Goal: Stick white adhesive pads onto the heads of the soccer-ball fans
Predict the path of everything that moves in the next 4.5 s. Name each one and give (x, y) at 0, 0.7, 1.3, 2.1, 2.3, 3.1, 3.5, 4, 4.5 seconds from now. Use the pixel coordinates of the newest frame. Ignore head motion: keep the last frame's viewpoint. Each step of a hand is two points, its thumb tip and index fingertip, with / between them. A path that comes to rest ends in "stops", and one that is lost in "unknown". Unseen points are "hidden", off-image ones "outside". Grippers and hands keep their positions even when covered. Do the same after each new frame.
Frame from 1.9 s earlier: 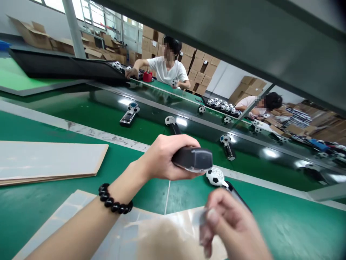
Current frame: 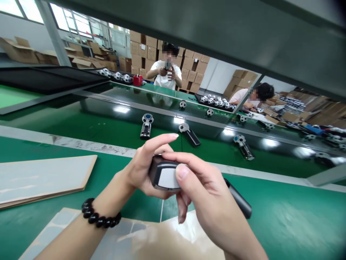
soccer-ball fan with black handle: (164, 174) (179, 128) stops
soccer-ball fan with black handle: (189, 134) (196, 131) (176, 141) (160, 137) (167, 137) (178, 159) (179, 163) stops
white adhesive pad: hidden hidden hidden hidden outside (192, 169) stops
left hand: (179, 188)/(180, 139) (164, 156)/(165, 142) (168, 151)/(168, 141) (173, 139)/(166, 133) (176, 148)/(171, 138) (179, 161)/(184, 153) stops
right hand: (170, 167)/(156, 163) (189, 138)/(193, 133) (176, 199)/(178, 182) unknown

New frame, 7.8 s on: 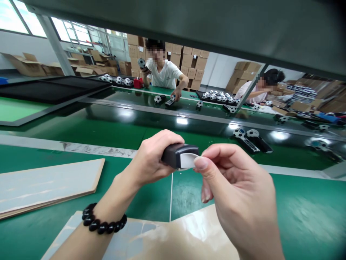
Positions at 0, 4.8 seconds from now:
soccer-ball fan with black handle: (177, 155) (284, 139)
white adhesive pad: (188, 160) (248, 146)
left hand: (181, 158)/(182, 149) (211, 196)/(200, 161)
right hand: (195, 155)/(199, 164) (209, 209)/(212, 218)

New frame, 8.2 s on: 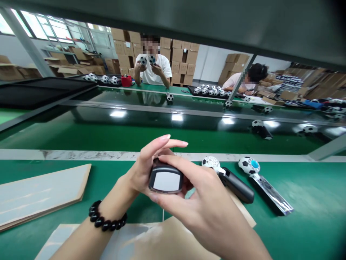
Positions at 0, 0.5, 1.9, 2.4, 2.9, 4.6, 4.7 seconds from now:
soccer-ball fan with black handle: (229, 180) (217, 167) (144, 141) (170, 166) (169, 168) (158, 177) (155, 176)
soccer-ball fan with black handle: (165, 177) (214, 132) stops
white adhesive pad: hidden hidden hidden (176, 171) (177, 171) (161, 191) (159, 186)
left hand: (174, 178)/(168, 138) (177, 158)/(175, 141) (162, 132)/(155, 133) (187, 173)/(176, 157) (188, 177)/(177, 158) unknown
right hand: (152, 195)/(147, 169) (205, 162)/(208, 151) unknown

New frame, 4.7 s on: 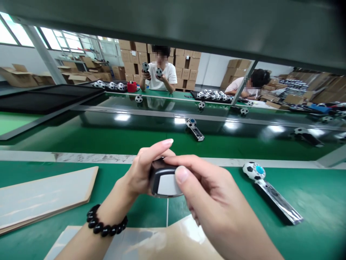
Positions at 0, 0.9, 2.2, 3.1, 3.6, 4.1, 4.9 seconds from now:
soccer-ball fan with black handle: (164, 177) (163, 174) (187, 143) stops
soccer-ball fan with black handle: (270, 192) (270, 192) (255, 181) (165, 126) (174, 140) (169, 148) (172, 163)
white adhesive pad: (169, 184) (166, 179) (194, 144) hidden hidden hidden hidden
white adhesive pad: hidden hidden hidden hidden hidden (170, 218) (180, 168)
right hand: (168, 174)/(153, 174) (166, 185)/(150, 169) (257, 191)/(267, 192) outside/(136, 259) unknown

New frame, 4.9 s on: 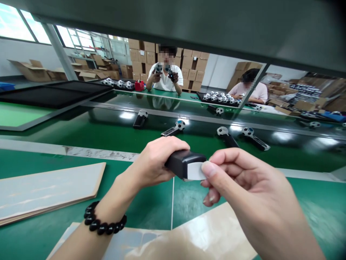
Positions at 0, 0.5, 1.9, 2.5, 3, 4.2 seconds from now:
soccer-ball fan with black handle: (183, 164) (183, 164) (177, 161) (175, 151) (175, 149) (178, 149)
white adhesive pad: (196, 171) (196, 170) (181, 164) (184, 152) (183, 149) (187, 152)
left hand: (182, 163)/(188, 155) (182, 161)/(188, 156) (185, 166)/(183, 151) (172, 151)/(176, 144) stops
right hand: (201, 164)/(206, 174) (200, 161)/(208, 175) (176, 178)/(173, 145) (188, 156)/(188, 160) (190, 151)/(184, 145) (190, 152)/(188, 137)

